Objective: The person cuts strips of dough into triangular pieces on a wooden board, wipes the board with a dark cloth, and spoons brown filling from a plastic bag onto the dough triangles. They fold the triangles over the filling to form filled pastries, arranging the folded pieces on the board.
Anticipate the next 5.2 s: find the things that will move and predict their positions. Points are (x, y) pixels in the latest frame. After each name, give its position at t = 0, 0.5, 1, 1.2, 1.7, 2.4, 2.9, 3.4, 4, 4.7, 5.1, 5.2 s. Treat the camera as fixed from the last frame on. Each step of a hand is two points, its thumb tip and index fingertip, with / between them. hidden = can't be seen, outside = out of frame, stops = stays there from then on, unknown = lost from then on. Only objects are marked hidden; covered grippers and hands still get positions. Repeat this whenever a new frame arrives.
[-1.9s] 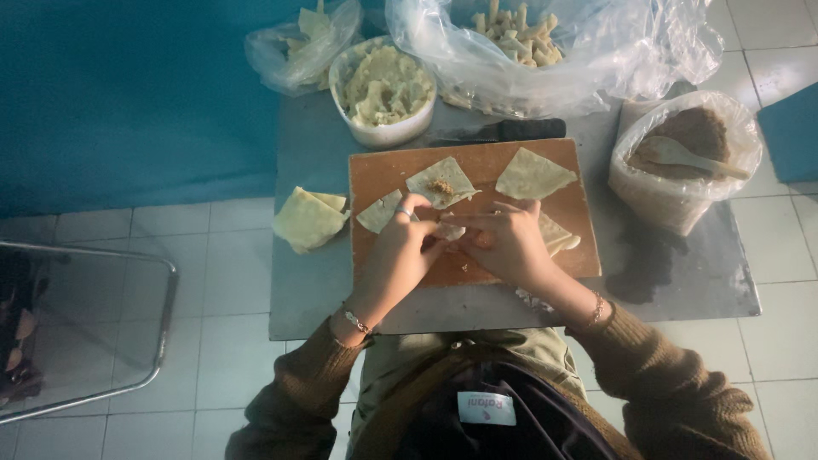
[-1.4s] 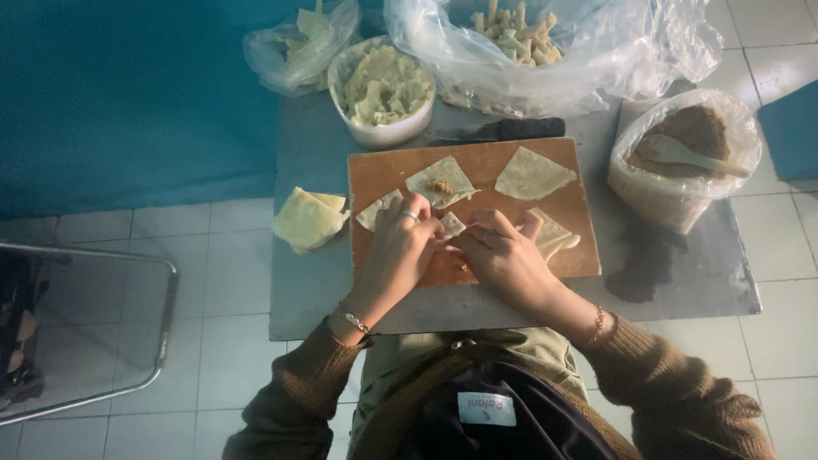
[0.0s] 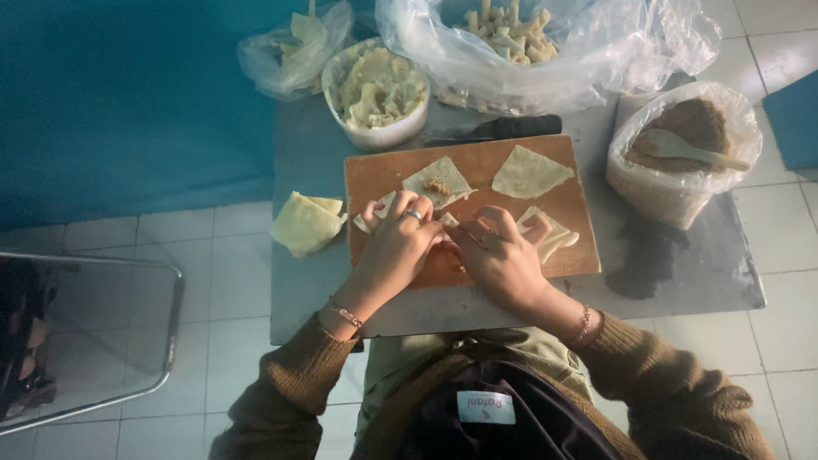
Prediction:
pale dough wrapper with filling: (446, 225) (447, 220) (451, 208) (447, 205) (441, 206) hidden hidden hidden hidden hidden hidden hidden
left hand: (439, 238)/(444, 234) (438, 231)/(444, 225) (426, 234)/(442, 210) (421, 233)/(442, 206) (405, 206)/(415, 181) (409, 180)/(405, 182) (424, 171)/(426, 161) (437, 172)/(444, 156) (430, 199)/(440, 179) (435, 184)/(432, 177) stops
right hand: (461, 252)/(451, 230) (458, 246)/(452, 228) (457, 234)/(450, 221) (462, 227)/(452, 212) (453, 221)/(450, 205) (485, 169)/(499, 156) (461, 184)/(483, 162) (458, 181)/(469, 149) (456, 199)/(451, 151) (441, 185)/(446, 177) (452, 185)/(443, 180) (449, 186)/(444, 180)

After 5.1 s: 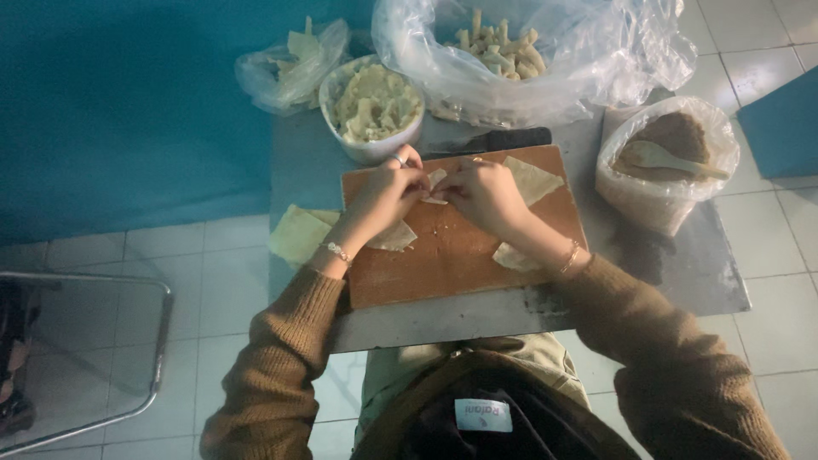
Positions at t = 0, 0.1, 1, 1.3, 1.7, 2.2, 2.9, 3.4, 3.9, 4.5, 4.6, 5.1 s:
pale dough wrapper with filling: (436, 187) (434, 185) (433, 180) (434, 179) (434, 175) (435, 171) (435, 162) (438, 152) hidden hidden hidden hidden
left hand: (426, 193)/(424, 187) (425, 196)/(423, 189) (421, 201)/(421, 190) (424, 195)/(422, 190) (419, 190)/(421, 183) (425, 186)/(428, 180) (408, 179)/(432, 159) (420, 226)/(428, 206) (494, 267)/(482, 251) (544, 284)/(530, 240) (542, 285)/(532, 242) (536, 285)/(543, 250)
right hand: (446, 196)/(437, 191) (443, 197)/(438, 192) (442, 203)/(438, 196) (440, 203)/(441, 191) (441, 200)/(438, 189) (443, 193)/(445, 183) (453, 180)/(437, 167) (448, 156)/(442, 140) (514, 145)/(530, 105) (701, 173)/(702, 171) (699, 167)/(697, 166) (723, 164)/(712, 161)

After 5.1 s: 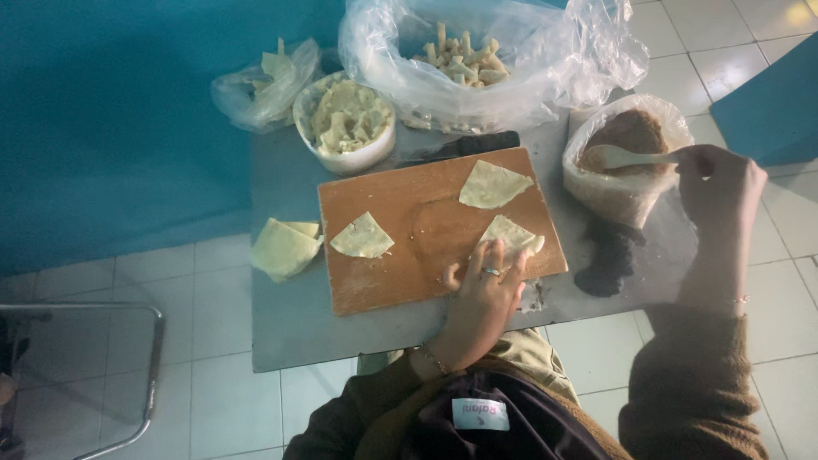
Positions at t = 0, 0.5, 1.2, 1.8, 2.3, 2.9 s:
pale plastic spoon: (631, 158) (629, 168) (529, 228) (533, 230) (534, 201) (519, 188)
left hand: (520, 285)/(524, 250) (516, 289)/(526, 256) (489, 283)/(494, 249) (497, 282)/(503, 253) (484, 274)/(489, 257) (489, 283)/(493, 267)
right hand: (692, 157)/(682, 155) (686, 176)/(678, 168) (578, 215)/(570, 211) (579, 220)/(571, 211) (587, 194)/(582, 186) (554, 198)/(549, 187)

